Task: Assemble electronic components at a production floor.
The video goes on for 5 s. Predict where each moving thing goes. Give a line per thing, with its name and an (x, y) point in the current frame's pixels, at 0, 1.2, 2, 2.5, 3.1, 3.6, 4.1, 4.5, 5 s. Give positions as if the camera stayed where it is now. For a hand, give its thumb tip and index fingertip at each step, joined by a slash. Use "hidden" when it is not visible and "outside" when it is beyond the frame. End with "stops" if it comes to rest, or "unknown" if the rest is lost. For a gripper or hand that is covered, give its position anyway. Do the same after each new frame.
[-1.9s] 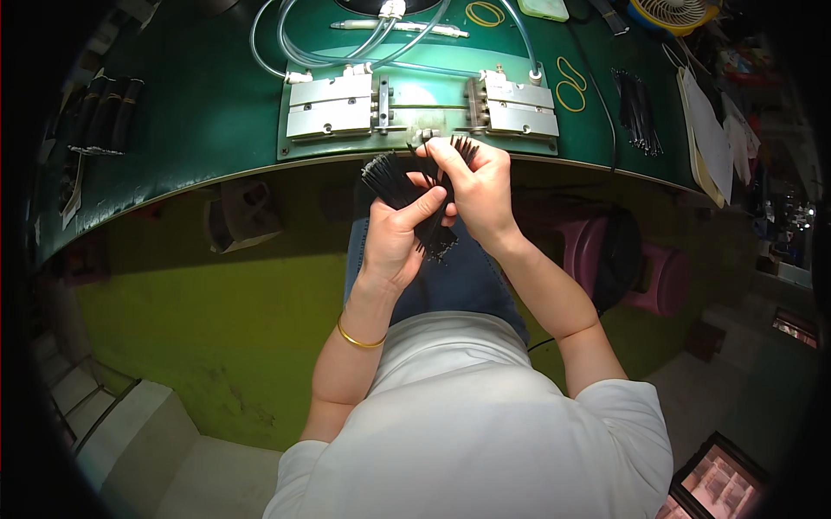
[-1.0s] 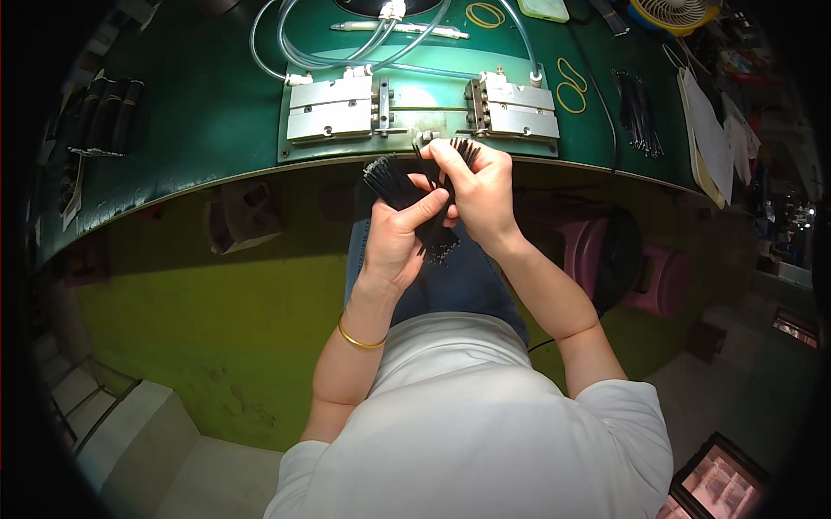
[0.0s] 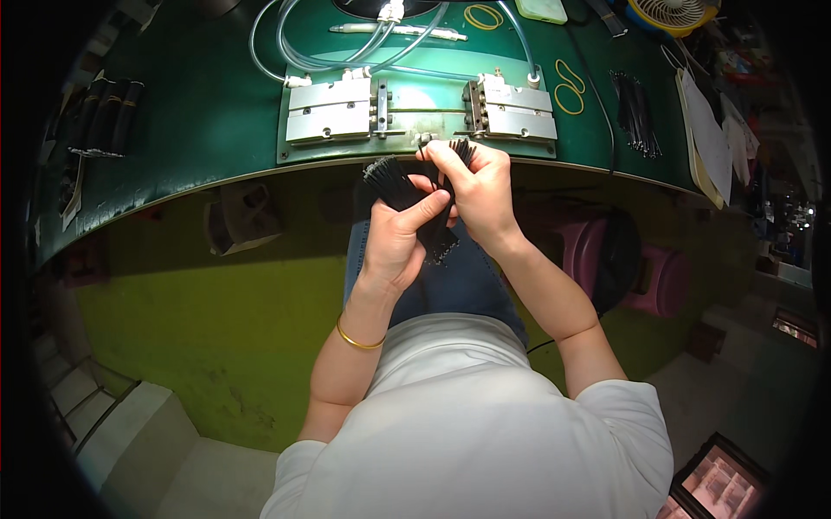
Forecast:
right hand: (435, 144)/(424, 164) (440, 138)/(433, 167) (446, 165)/(437, 179) (435, 150)/(423, 168) (436, 145)/(428, 172) (433, 151)/(420, 170) (437, 145)/(426, 167) (433, 151)/(422, 172) (438, 146)/(425, 165)

